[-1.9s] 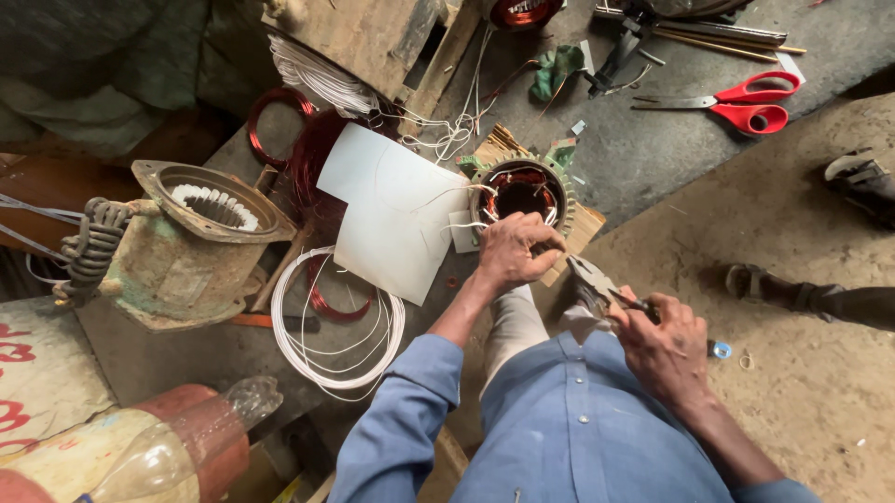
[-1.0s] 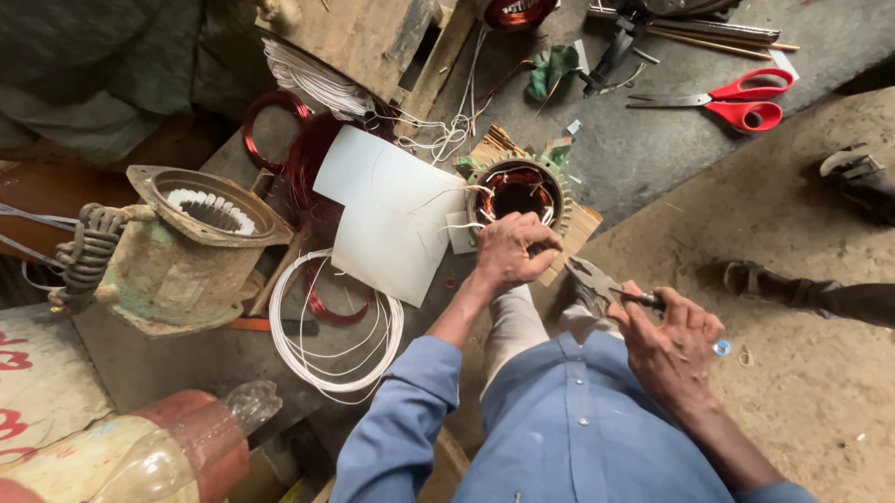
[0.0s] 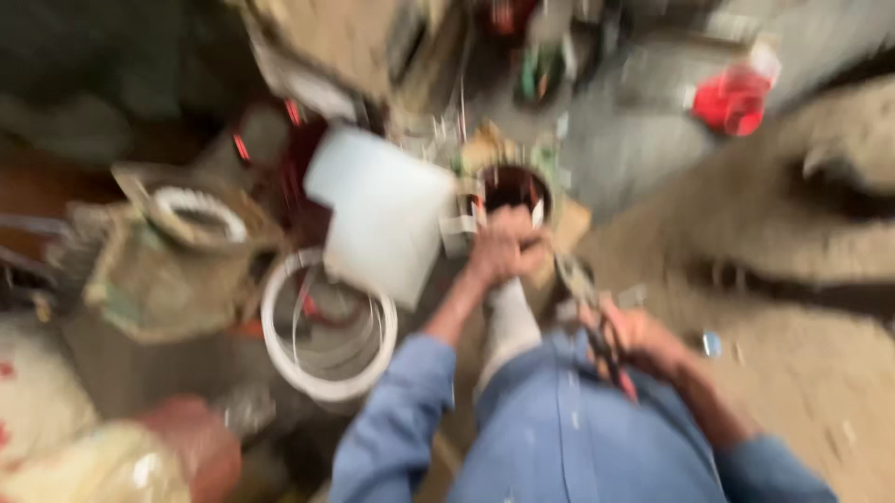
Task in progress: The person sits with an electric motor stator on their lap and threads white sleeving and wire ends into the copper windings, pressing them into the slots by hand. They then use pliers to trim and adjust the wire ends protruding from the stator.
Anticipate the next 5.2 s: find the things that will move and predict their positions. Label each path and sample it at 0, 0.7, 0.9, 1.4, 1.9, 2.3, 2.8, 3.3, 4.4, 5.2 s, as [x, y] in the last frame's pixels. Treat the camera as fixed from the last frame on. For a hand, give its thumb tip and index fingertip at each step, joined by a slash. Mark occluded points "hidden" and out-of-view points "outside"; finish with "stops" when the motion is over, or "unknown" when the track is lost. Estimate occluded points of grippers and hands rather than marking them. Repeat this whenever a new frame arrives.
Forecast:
red-handled pliers: [593, 316] [591, 315] [608, 335] [569, 286] [561, 279] [558, 278] [567, 286] [629, 293] [568, 322] [577, 326]
right hand: [607, 321]/[593, 343] [613, 341]/[600, 344] [618, 370]/[615, 375] [543, 320]/[561, 291] [557, 315]/[544, 307] [544, 313]/[540, 304] [559, 329]/[557, 319] [622, 330]/[627, 305] [564, 382]/[554, 319] [603, 361]/[575, 346]

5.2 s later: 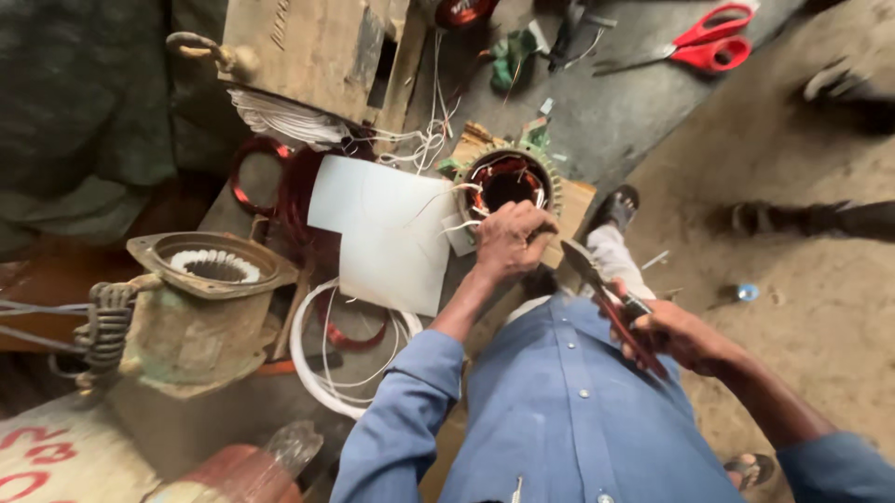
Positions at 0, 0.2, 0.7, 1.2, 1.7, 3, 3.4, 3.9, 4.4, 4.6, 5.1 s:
red-handled pliers: [610, 296] [649, 297] [644, 106] [618, 68] stops
left hand: [551, 237]/[553, 232] [554, 231]/[559, 227] [535, 227]/[538, 205] [530, 227]/[526, 215] [535, 208]/[535, 198] [522, 213]/[528, 197] [540, 213]/[533, 197] [534, 208]/[534, 195] [521, 228]/[522, 216] [493, 237]/[491, 226] [482, 225]/[451, 237]
right hand: [643, 327]/[612, 318] [699, 316]/[664, 315] [657, 142]/[667, 127] [553, 204]/[539, 201] [558, 196]/[544, 188] [558, 206]/[546, 205] [566, 185]/[546, 181] [568, 159]/[553, 148] [569, 204]/[560, 198] [583, 208]/[579, 201] [556, 141]/[532, 111]

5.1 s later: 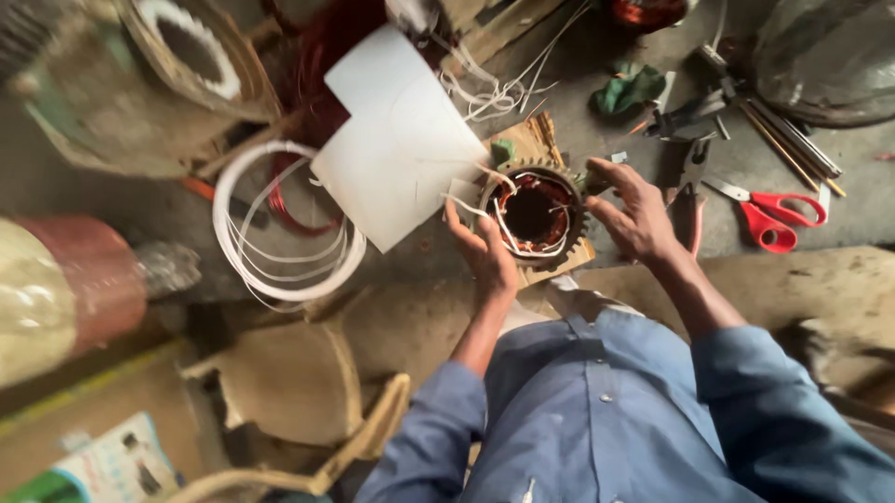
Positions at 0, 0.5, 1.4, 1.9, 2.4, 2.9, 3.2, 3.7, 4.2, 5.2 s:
green finned motor stator with copper windings: [536, 212] [543, 205] [542, 210] [545, 203] [559, 205] [560, 205] [572, 209] [547, 196] [558, 203] [551, 199]
left hand: [484, 220]/[448, 203] [517, 132]/[510, 101] [531, 237]/[528, 231] [546, 279]/[546, 269] [570, 322]/[578, 294] [578, 328]/[581, 299] [572, 331]/[589, 298] [576, 327]/[584, 296] [581, 317]/[582, 291] [598, 166]/[583, 171]
right hand: [594, 199]/[596, 157] [604, 295]/[609, 250] [614, 329]/[613, 310] [619, 274]/[635, 239] [647, 266]/[655, 255] [664, 240]/[667, 239] [678, 256]/[686, 253] [749, 268]/[756, 267] [689, 234]/[703, 226] [634, 259]/[608, 241]

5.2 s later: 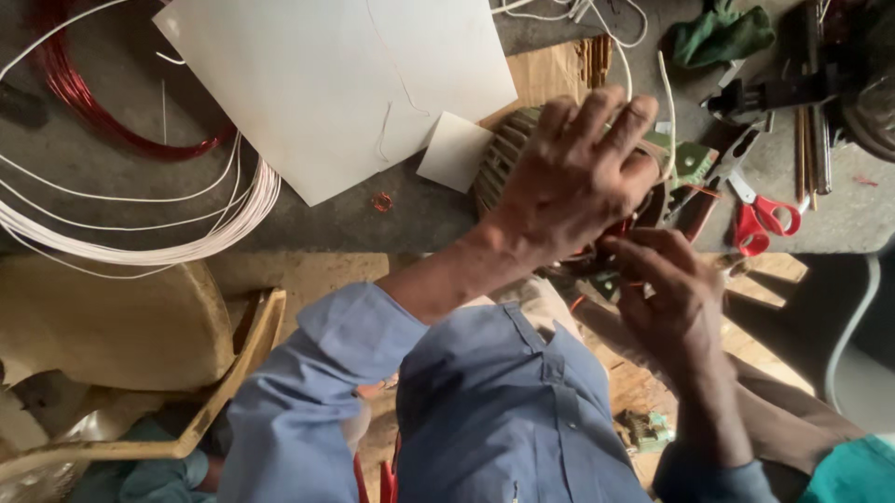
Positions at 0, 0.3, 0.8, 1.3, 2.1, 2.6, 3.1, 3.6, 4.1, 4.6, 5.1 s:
green finned motor stator with copper windings: [576, 189] [593, 196] [585, 192] [587, 193] [587, 194] [584, 194] [580, 190] [585, 196] [574, 196] [578, 196] [581, 197]
left hand: [639, 156]/[621, 159] [587, 148]/[578, 136] [590, 134]/[574, 119] [597, 128]/[579, 113] [608, 135]/[589, 121] [599, 139]/[581, 126] [587, 148]/[568, 138] [587, 161]/[570, 139] [609, 342]/[628, 318] [601, 330]/[612, 315] [607, 329]/[614, 316]
right hand: [631, 263]/[612, 241] [687, 214]/[686, 200] [664, 177]/[664, 167] [698, 239]/[716, 229] [781, 201]/[787, 191] [775, 287]/[798, 260] [579, 269]/[585, 256] [618, 295]/[622, 282] [683, 327]/[702, 316] [669, 259]/[678, 248] [682, 252]/[693, 255]

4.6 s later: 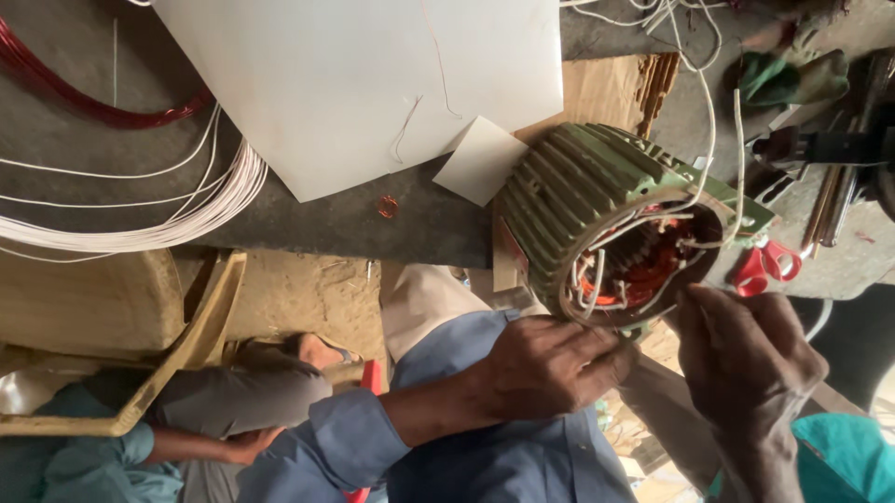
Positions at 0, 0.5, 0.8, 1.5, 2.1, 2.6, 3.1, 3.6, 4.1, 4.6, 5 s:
green finned motor stator with copper windings: [615, 228] [620, 232] [624, 234] [633, 236] [638, 240] [640, 241] [615, 229] [601, 219] [611, 217] [610, 198] [614, 188]
left hand: [610, 362]/[625, 351] [619, 364]/[628, 352] [623, 367]/[635, 355] [631, 370]/[641, 358] [636, 371]/[642, 363] [636, 370]/[647, 361] [609, 381]/[633, 352] [591, 353]/[627, 322] [624, 370]/[647, 339] [601, 329]/[622, 315] [593, 327]/[619, 312]
right hand: [684, 297]/[697, 289] [696, 289]/[707, 294] [699, 295]/[715, 289] [676, 341]/[684, 323] [746, 310]/[754, 321] [744, 308]/[758, 313] [691, 288]/[708, 292] [677, 271]/[694, 272] [608, 412]/[618, 408] [720, 298]/[745, 271] [668, 260]/[665, 258]

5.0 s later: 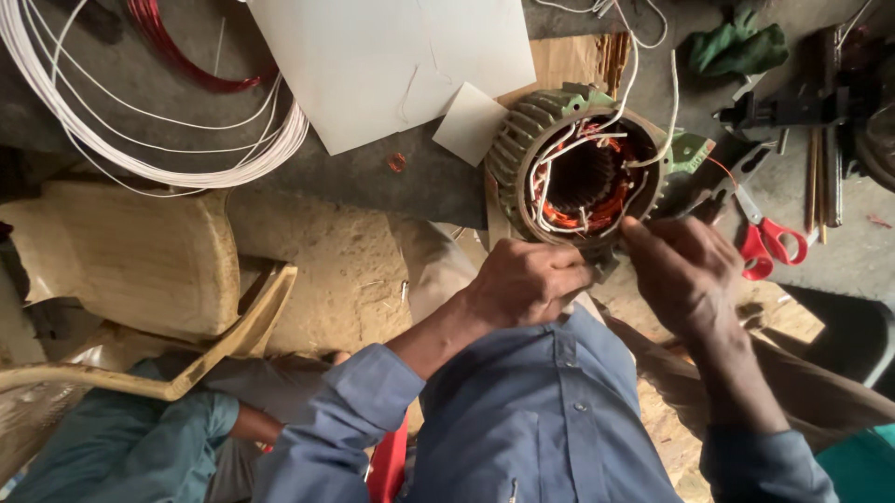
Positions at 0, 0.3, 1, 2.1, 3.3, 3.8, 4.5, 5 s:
green finned motor stator with copper windings: [580, 168] [583, 168] [593, 158] [593, 160] [568, 169] [596, 201] [608, 214] [607, 212]
left hand: [569, 293]/[591, 277] [575, 287]/[600, 276] [597, 281]/[610, 274] [584, 287]/[614, 275] [545, 298]/[581, 278] [583, 326]/[611, 311] [598, 335]/[621, 329] [598, 339]/[620, 334]
right hand: [637, 233]/[630, 228] [677, 292]/[688, 276] [662, 162]/[689, 140] [694, 320]/[699, 283] [579, 245]/[601, 226] [643, 268]/[659, 260] [673, 274]/[675, 276] [654, 279]/[661, 279]

